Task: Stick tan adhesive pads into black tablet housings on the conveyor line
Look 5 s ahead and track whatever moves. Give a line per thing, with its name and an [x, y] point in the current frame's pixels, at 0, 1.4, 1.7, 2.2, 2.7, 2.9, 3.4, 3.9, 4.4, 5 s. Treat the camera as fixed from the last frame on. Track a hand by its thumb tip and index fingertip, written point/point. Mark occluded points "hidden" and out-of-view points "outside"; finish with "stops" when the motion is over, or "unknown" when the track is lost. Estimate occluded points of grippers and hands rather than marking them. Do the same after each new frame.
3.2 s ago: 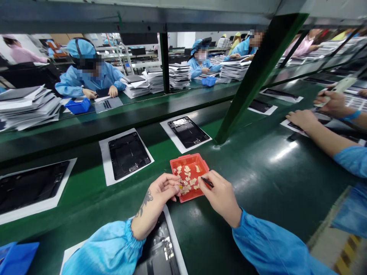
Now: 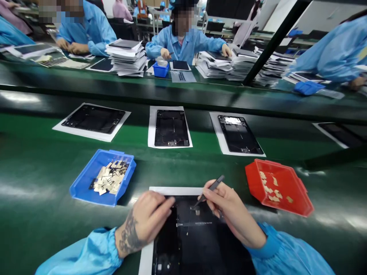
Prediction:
black tweezers: [209, 190] [186, 181] [186, 182] [187, 183] [187, 184] [188, 187] [195, 191] [193, 186] stops
small tan adhesive pad: [196, 211] [171, 198] [171, 198] [173, 198] stops
left hand: [166, 210]/[175, 200] [167, 210]/[172, 209] [166, 210]/[171, 209] [168, 209]/[173, 198] stops
right hand: [203, 187]/[205, 193] [178, 183]/[180, 186] [179, 185]/[180, 186] [179, 185]/[180, 187] [179, 187]/[180, 189] [180, 190]/[180, 190] [184, 191]/[185, 190] [185, 187]/[187, 185] stops

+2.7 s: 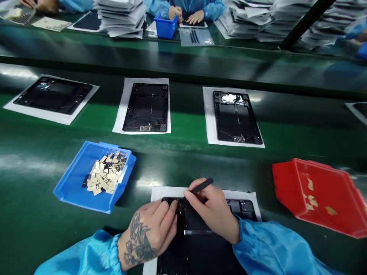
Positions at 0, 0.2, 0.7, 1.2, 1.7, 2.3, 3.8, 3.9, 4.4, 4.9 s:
black tweezers: [199, 188] [200, 192] [210, 202] [207, 191] [205, 190] [206, 192] [204, 214] [203, 220] [212, 207] [208, 126]
left hand: [174, 217]/[179, 201] [174, 219]/[179, 202] [174, 217]/[178, 200] [174, 217]/[178, 199] [172, 218]/[177, 200] [173, 219]/[178, 200] [175, 223]/[182, 204] [176, 223]/[182, 205] [179, 224]/[183, 207] [172, 202]/[180, 191]
right hand: [188, 191]/[190, 192] [189, 195]/[190, 196] [196, 200]/[197, 199] [196, 192]/[198, 189] [194, 190]/[197, 188] [195, 191]/[197, 191] [190, 212]/[193, 213] [192, 216]/[188, 217] [200, 204]/[197, 206] [200, 130]/[202, 132]

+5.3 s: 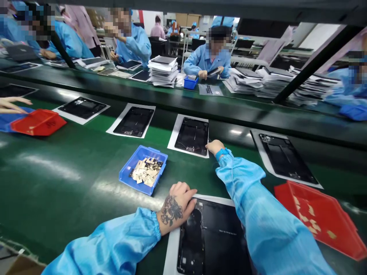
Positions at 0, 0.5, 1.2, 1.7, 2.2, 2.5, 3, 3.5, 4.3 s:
black tablet housing on white sheet: [213, 237] [223, 235] [198, 136] [190, 135] [179, 133] stops
black tablet housing on white sheet: [192, 135] [220, 134] [267, 131] [283, 184] [272, 254] [227, 235] [220, 229] stops
left hand: [195, 199]/[198, 192] [203, 197]/[204, 200] [197, 114]/[197, 110] [215, 109]/[219, 126] [211, 189]/[220, 195] [191, 210]/[193, 200] [147, 168]/[147, 167] [148, 168]/[147, 168] [142, 167]/[146, 168]

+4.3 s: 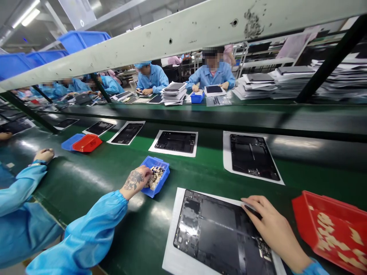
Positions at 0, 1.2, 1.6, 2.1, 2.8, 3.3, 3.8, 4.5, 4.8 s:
black tweezers: [252, 210] [261, 226] outside outside outside outside outside outside outside
small tan adhesive pad: hidden [182, 181] [313, 254] outside outside outside outside outside outside
left hand: [149, 174]/[152, 175] [179, 178]/[177, 177] [322, 251]/[303, 242] outside [366, 241]/[352, 241] outside outside outside outside
right hand: [245, 206]/[242, 201] [248, 217]/[241, 217] [319, 260]/[320, 273] outside outside outside outside outside outside

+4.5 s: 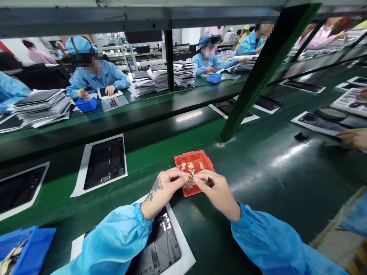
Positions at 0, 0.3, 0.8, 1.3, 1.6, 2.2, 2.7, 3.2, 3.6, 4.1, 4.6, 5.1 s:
black tweezers: [210, 182] [208, 183] [209, 179] [186, 196] [126, 232] [112, 263] [98, 265] [142, 218] [98, 215] [114, 196] [117, 199] [117, 200]
small tan adhesive pad: [191, 178] [190, 179] [176, 182] [116, 215] [95, 230] [97, 233] [95, 235] [109, 240] [89, 240] [100, 217] [101, 221] [100, 222]
left hand: [190, 177]/[195, 180] [188, 177]/[189, 181] [172, 179]/[174, 170] [109, 215]/[118, 194] [84, 232]/[95, 199] [85, 234]/[98, 202] [88, 234]/[101, 203] [84, 242]/[96, 229] [80, 269]/[92, 253] [89, 238]/[99, 229] [91, 242]/[98, 235] [89, 243]/[96, 237]
right hand: [194, 178]/[191, 183] [197, 179]/[197, 186] [201, 172]/[197, 173] [184, 179]/[171, 193] [112, 235]/[105, 227] [115, 257]/[106, 264] [107, 261]/outside [136, 220]/[131, 219] [89, 213]/[104, 213] [103, 200]/[115, 198] [107, 206]/[112, 206] [106, 207]/[111, 207]

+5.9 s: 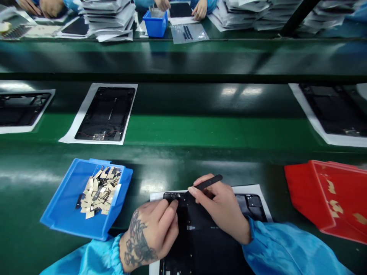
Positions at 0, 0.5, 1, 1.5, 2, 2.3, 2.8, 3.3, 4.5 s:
black tweezers: [205, 185] [205, 188] [218, 193] [213, 188] [211, 186] [212, 191] [217, 195] [204, 209] [207, 182]
left hand: [175, 216]/[180, 202] [175, 213]/[180, 196] [176, 210]/[180, 195] [174, 211]/[179, 196] [175, 211]/[180, 195] [176, 213]/[183, 197] [179, 212]/[188, 194] [179, 214]/[185, 200] [183, 211]/[188, 195]
right hand: [191, 186]/[193, 187] [191, 189]/[194, 191] [201, 192]/[203, 193] [198, 186]/[201, 189] [196, 184]/[201, 189] [197, 188]/[198, 192] [200, 194]/[201, 190] [190, 206]/[187, 207] [197, 183]/[197, 179]

